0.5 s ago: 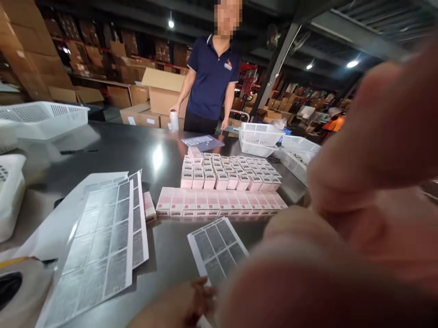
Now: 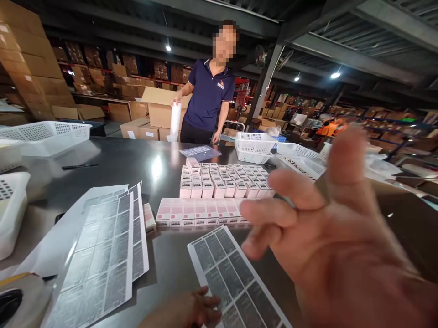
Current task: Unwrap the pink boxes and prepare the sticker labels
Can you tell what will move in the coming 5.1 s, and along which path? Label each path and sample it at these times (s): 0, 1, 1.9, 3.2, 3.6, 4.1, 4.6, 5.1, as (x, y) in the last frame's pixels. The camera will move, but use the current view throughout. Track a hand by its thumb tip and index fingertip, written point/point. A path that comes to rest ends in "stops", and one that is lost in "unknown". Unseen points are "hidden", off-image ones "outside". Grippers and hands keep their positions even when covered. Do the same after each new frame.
white sheet of small sticker labels: outside outside outside (205, 292) (190, 323) outside outside outside
left hand: outside outside (208, 319)/(215, 318) (191, 264)/(182, 274) (196, 285)/(192, 289) (194, 286)/(184, 305) (193, 291)/(184, 309) (194, 294)/(184, 313)
right hand: (359, 255)/(280, 187) (207, 263)/(210, 271) (213, 293)/(213, 279) (224, 266)/(221, 262) (207, 283)/(203, 284) (211, 283)/(206, 279) (212, 291)/(216, 304) (211, 298)/(213, 312)

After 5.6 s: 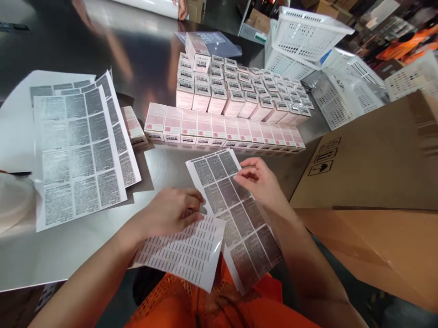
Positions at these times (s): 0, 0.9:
small white sticker label: (233, 175) (220, 180)
right hand: (232, 179)/(237, 170) (224, 176)/(227, 162)

